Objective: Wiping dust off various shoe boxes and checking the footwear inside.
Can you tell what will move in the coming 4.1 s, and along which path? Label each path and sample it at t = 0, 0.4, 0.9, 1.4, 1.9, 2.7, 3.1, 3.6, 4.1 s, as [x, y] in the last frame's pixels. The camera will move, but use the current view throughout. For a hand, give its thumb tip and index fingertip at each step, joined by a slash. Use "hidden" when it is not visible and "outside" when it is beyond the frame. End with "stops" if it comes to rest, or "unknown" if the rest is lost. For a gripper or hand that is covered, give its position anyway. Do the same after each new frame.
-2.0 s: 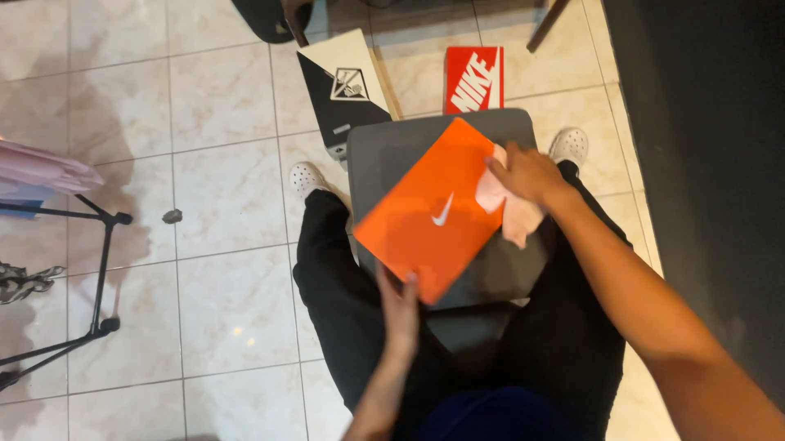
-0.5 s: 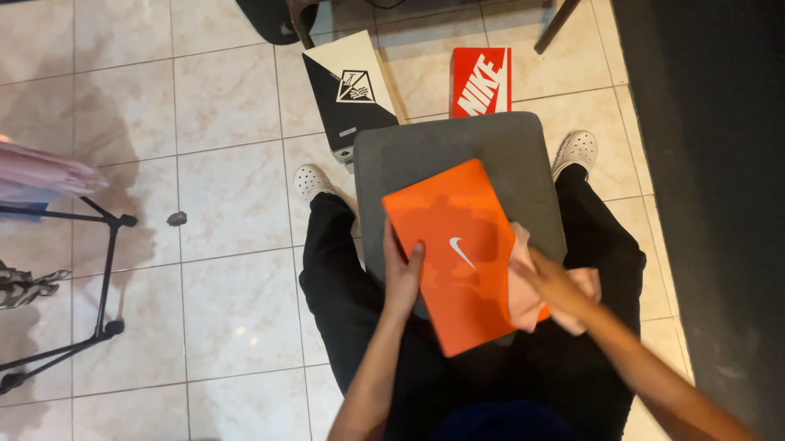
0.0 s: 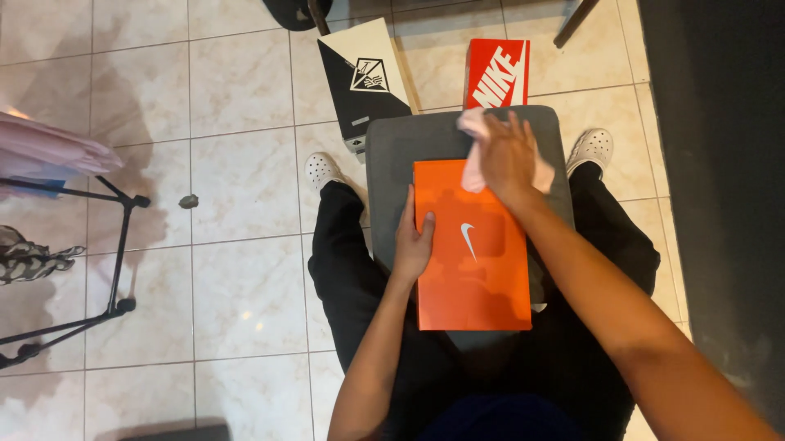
orange Nike shoe box: [472, 245] [474, 224] [477, 251] [466, 232] [483, 231] [479, 239] [473, 241] [490, 245] [493, 249]
pink cloth: [491, 153] [468, 270] [485, 176] [486, 203] [416, 242] [508, 243] [482, 165] [418, 258] [494, 178]
left hand: [430, 208]/[408, 183] [375, 215]/[381, 203] [446, 283]/[416, 259] [413, 238]/[411, 226] [395, 259]/[368, 239] [413, 265]/[399, 237] [426, 269]/[412, 250] [397, 280]/[375, 255] [437, 212]/[429, 192]
right hand: [474, 136]/[480, 118] [435, 307]/[420, 276] [466, 173]/[478, 147] [477, 241]/[470, 224] [403, 245]/[400, 233] [480, 270]/[478, 229] [468, 133]/[484, 144] [388, 267]/[393, 260] [462, 215]/[459, 176]

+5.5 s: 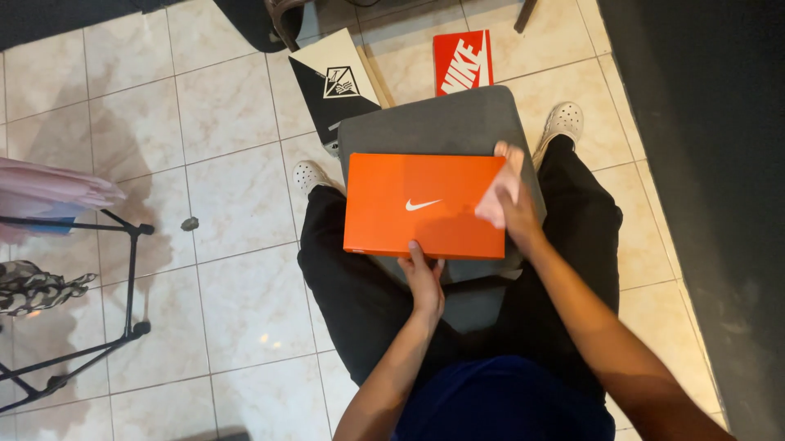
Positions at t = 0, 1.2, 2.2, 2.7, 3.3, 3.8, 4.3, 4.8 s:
orange Nike shoe box: [424, 206] [452, 213] [378, 238] [384, 235] [373, 235] [382, 230] [372, 234] [381, 235]
pink cloth: [500, 191] [519, 226] [329, 214] [352, 317] [327, 202] [329, 285] [347, 201] [334, 294]
left hand: [411, 233]/[405, 239] [433, 262]/[404, 240] [285, 262]/[291, 253] [287, 264]/[295, 244] [275, 261]/[288, 245] [283, 261]/[295, 241] stops
right hand: [482, 176]/[501, 157] [517, 214]/[511, 219] [336, 214]/[324, 207] [367, 324]/[346, 313] [338, 196]/[326, 196] [340, 312]/[333, 305] [356, 196]/[359, 197] [339, 311]/[324, 293]

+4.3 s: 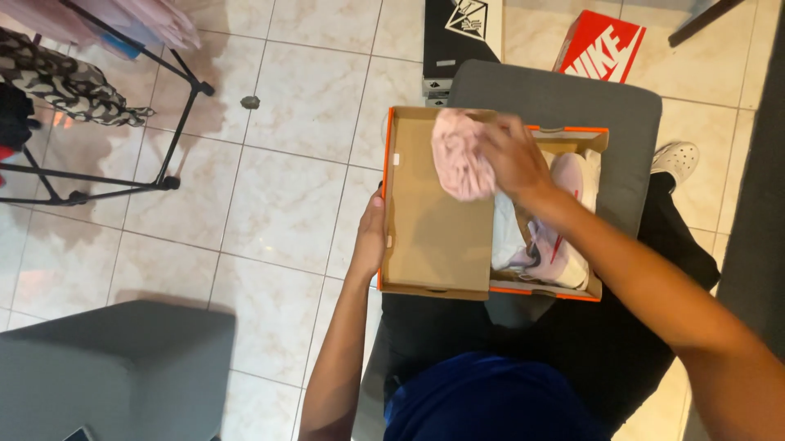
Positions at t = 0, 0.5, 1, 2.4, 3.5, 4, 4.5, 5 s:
pink cloth: [462, 154] [412, 245] [450, 154] [488, 228] [410, 187] [470, 211] [407, 214] [439, 194]
left hand: [380, 194]/[393, 177] [381, 194]/[393, 178] [377, 194]/[393, 179] [377, 198]/[386, 183] [364, 201]/[374, 191] [376, 203]/[386, 189] [371, 206]/[381, 195] [372, 205]/[387, 190]
right hand: [476, 153]/[477, 155] [412, 264]/[402, 239] [460, 168]/[455, 165] [533, 240]/[541, 204] [378, 213]/[372, 199] [451, 239]/[440, 220] [369, 233]/[367, 228] [446, 219]/[438, 189]

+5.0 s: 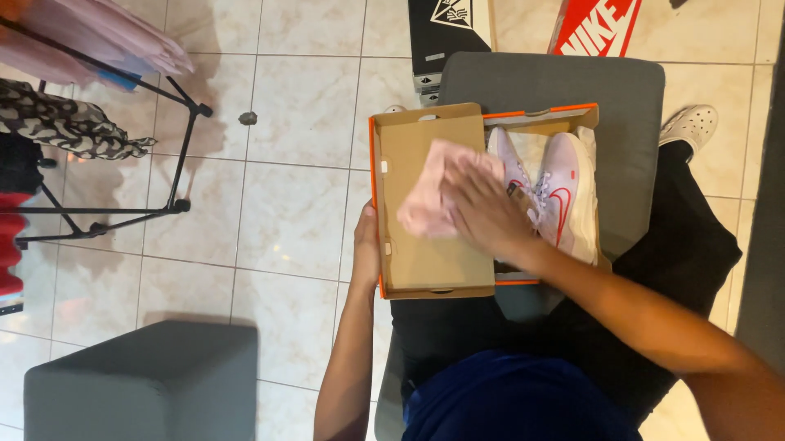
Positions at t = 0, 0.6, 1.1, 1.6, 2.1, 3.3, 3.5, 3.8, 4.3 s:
orange Nike shoe box: [486, 200] [478, 201] [487, 198] [489, 201] [488, 202] [572, 184] [561, 194] [575, 192] [596, 134]
pink cloth: [442, 187] [397, 193] [458, 242] [514, 188] [532, 201] outside outside outside outside
lilac Nike sneaker: [567, 198] [567, 198] [567, 198] [568, 221] [579, 220] outside outside outside outside
left hand: [375, 204]/[389, 188] [366, 203]/[379, 192] [378, 199]/[389, 185] [378, 204]/[389, 187] [374, 204]/[385, 187] [536, 278]/[562, 272] [498, 249]/[536, 241] [491, 244]/[507, 199] [492, 38]/outside
right hand: [451, 212]/[440, 183] [382, 212]/[382, 211] [472, 230]/[457, 250] [499, 150]/[511, 136] [526, 180]/[514, 164] unknown

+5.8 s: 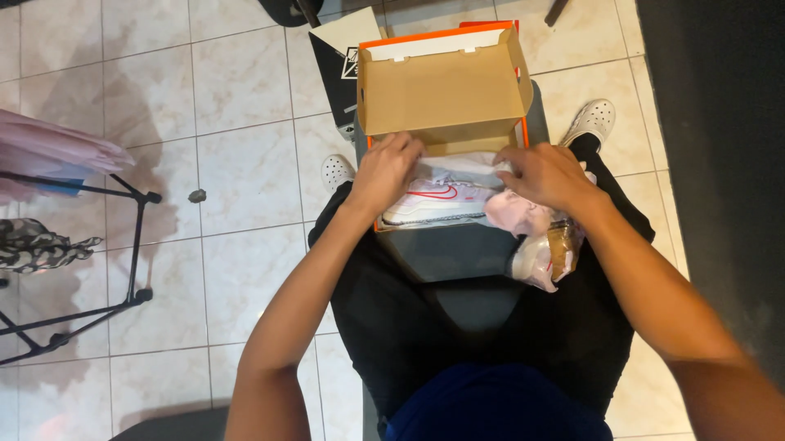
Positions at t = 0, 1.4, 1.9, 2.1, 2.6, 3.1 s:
orange Nike shoe box: [444, 129] [444, 129] [444, 129] [444, 129] [449, 163] [446, 183]
pink cloth: [518, 212] [463, 272] [469, 287] stops
white tissue paper: [460, 169] [459, 204] [454, 216] [448, 213] [460, 186] [473, 222]
left hand: [414, 162]/[418, 160] [436, 188]/[437, 176] [447, 182]/[446, 167] [456, 192]/[445, 180] [445, 131]/[451, 140] [445, 200]/[455, 201]
right hand: [502, 177]/[500, 163] [432, 278]/[434, 269] [456, 212]/[459, 177] [458, 221]/[457, 182] [466, 171]/[456, 159] [482, 189]/[467, 186]

